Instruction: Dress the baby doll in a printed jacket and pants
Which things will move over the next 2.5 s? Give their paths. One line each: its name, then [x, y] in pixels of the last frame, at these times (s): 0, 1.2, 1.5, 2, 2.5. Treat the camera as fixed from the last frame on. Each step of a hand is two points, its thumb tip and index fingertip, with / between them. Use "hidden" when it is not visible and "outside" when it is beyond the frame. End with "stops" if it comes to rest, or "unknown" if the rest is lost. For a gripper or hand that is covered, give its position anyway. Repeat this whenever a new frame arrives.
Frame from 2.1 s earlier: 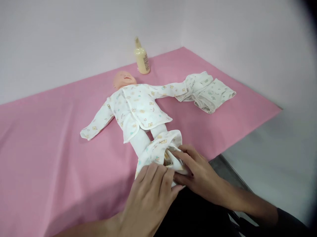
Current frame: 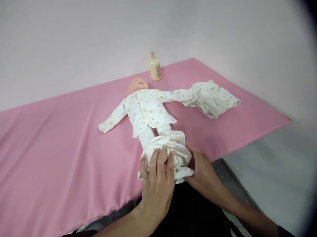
left hand: [168, 170]/[172, 154] [168, 169]/[166, 147] [165, 164]/[169, 147] [168, 159]/[170, 150] [166, 156]/[169, 152]
right hand: [180, 170]/[186, 146] [176, 164]/[174, 142] [180, 158]/[175, 148] [179, 155]/[171, 150] [178, 153]/[173, 146]

